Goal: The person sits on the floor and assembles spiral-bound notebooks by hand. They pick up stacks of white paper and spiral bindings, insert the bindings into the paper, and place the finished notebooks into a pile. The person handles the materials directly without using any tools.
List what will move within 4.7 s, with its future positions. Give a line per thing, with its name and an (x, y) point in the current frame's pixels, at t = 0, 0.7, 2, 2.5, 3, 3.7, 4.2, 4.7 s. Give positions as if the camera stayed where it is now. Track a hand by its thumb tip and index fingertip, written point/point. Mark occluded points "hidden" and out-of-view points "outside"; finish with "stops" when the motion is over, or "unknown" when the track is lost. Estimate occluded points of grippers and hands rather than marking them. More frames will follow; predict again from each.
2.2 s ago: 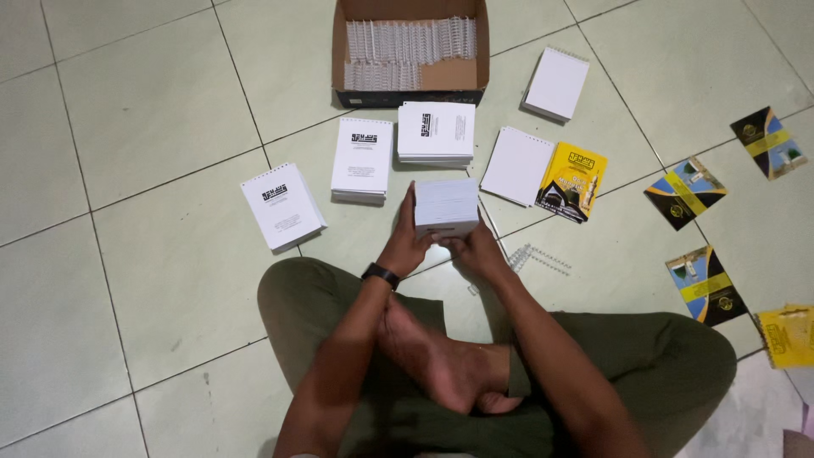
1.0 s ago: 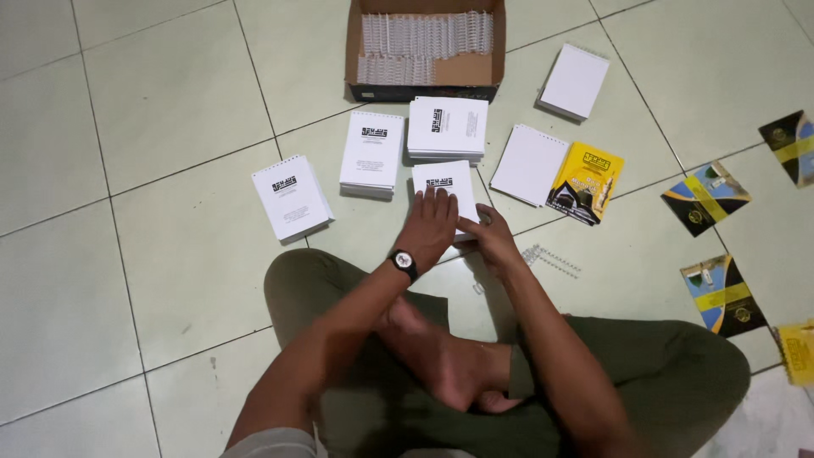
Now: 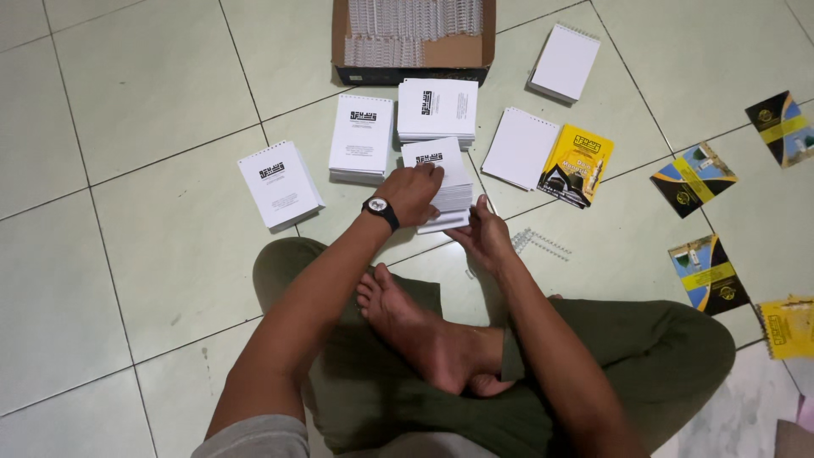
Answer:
right hand: (485, 195)/(457, 205) (483, 198)/(456, 207) (485, 199)/(457, 208) (485, 199)/(457, 208) (485, 200)/(456, 209) (484, 200)/(457, 208) (472, 206)/(456, 207) (457, 219)/(460, 210)

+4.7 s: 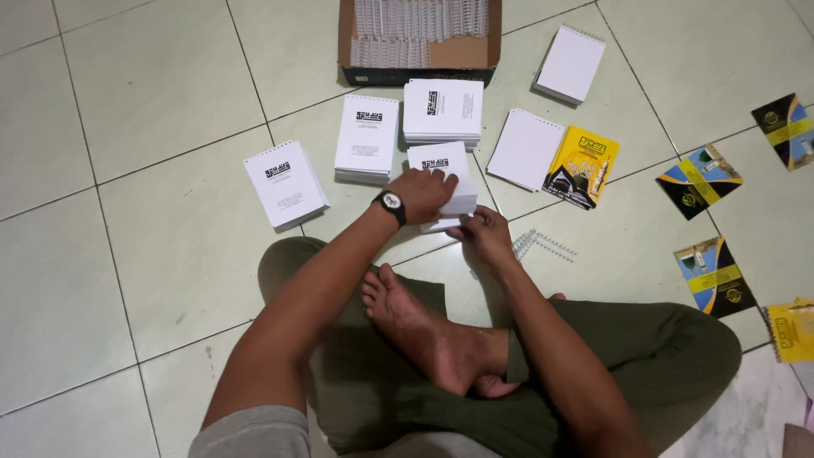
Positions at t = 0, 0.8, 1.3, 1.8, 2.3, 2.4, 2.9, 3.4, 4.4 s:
thin set of white printed pages: (446, 220) (502, 224) (512, 223) stops
left hand: (437, 211)/(448, 180) (429, 205)/(448, 168) (430, 209)/(446, 173) (431, 205)/(436, 169) (433, 200)/(436, 166) (434, 200)/(436, 167) (436, 200)/(434, 169) (438, 201)/(438, 170) (439, 198)/(443, 169)
right hand: (461, 217)/(463, 208) (527, 240)/(523, 225) (547, 234)/(548, 218) (525, 224)/(530, 202) (484, 196)/(446, 194) (483, 197)/(448, 196) (477, 201)/(443, 200) (483, 200)/(444, 200) (484, 199)/(443, 200)

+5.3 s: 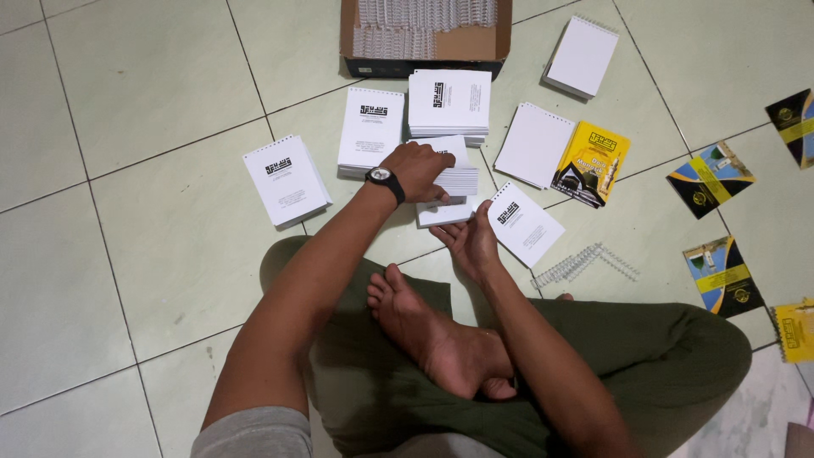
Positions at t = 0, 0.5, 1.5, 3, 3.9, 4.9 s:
thin set of white printed pages: hidden hidden (446, 212) (485, 229) (525, 226) (525, 226)
right hand: (493, 197)/(449, 199) (492, 199)/(449, 199) (492, 199)/(449, 198) (498, 257)/(500, 253) (483, 224)/(458, 229) (490, 211)/(444, 207)

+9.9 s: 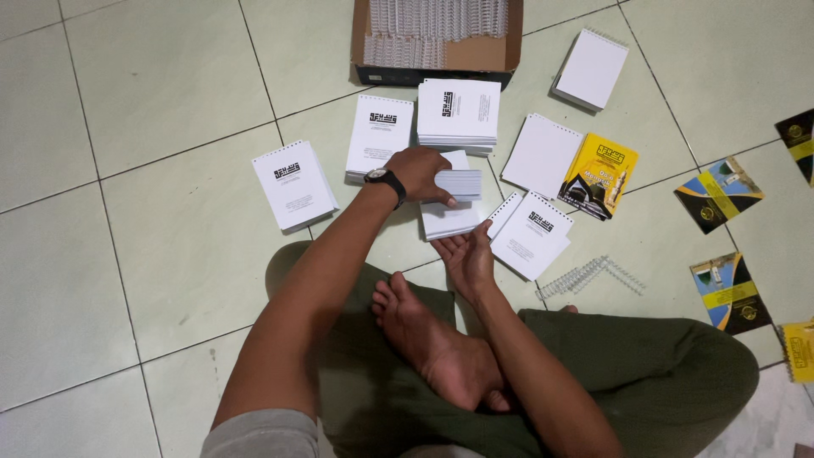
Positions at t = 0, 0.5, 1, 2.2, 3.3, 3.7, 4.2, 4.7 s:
thick stack of white punched pages: (452, 186) (451, 180) (452, 166) (449, 209) stops
thin set of white printed pages: (452, 224) (450, 223) (481, 236) (532, 233) stops
left hand: (454, 205)/(446, 182) (449, 212)/(448, 186) (451, 184)/(450, 157) (459, 228)/(450, 208) (456, 216)/(446, 205) stops
right hand: (496, 216)/(450, 214) (454, 226)/(449, 225) (507, 256)/(508, 267) (499, 213)/(455, 208) (498, 217)/(451, 214) stops

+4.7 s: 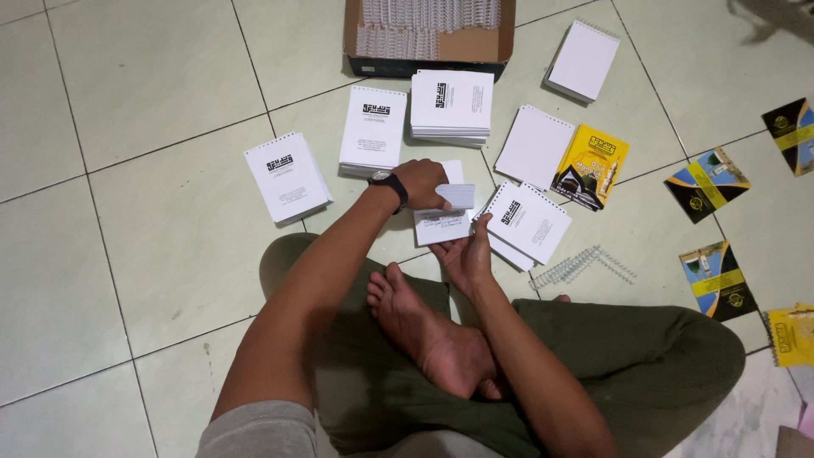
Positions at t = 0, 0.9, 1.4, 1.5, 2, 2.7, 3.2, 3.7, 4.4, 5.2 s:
thick stack of white punched pages: (443, 200) (443, 200) (442, 201) (441, 200) (442, 200) (442, 201) (442, 202) (443, 202) (442, 201) (447, 171)
left hand: (452, 208)/(444, 197) (453, 209)/(444, 193) (450, 209)/(443, 196) (451, 210)/(442, 197) (450, 209)/(441, 198) (451, 207)/(444, 194) (449, 208)/(443, 198) (450, 208)/(444, 197) (449, 208)/(443, 198) (441, 183)/(438, 171)
right hand: (492, 211)/(447, 209) (495, 209)/(447, 208) (493, 208)/(446, 208) (494, 208)/(446, 208) (493, 209)/(447, 209) (494, 209)/(446, 207) (494, 210)/(447, 209) (495, 211)/(448, 207) (494, 211)/(448, 209) (457, 257)/(457, 257)

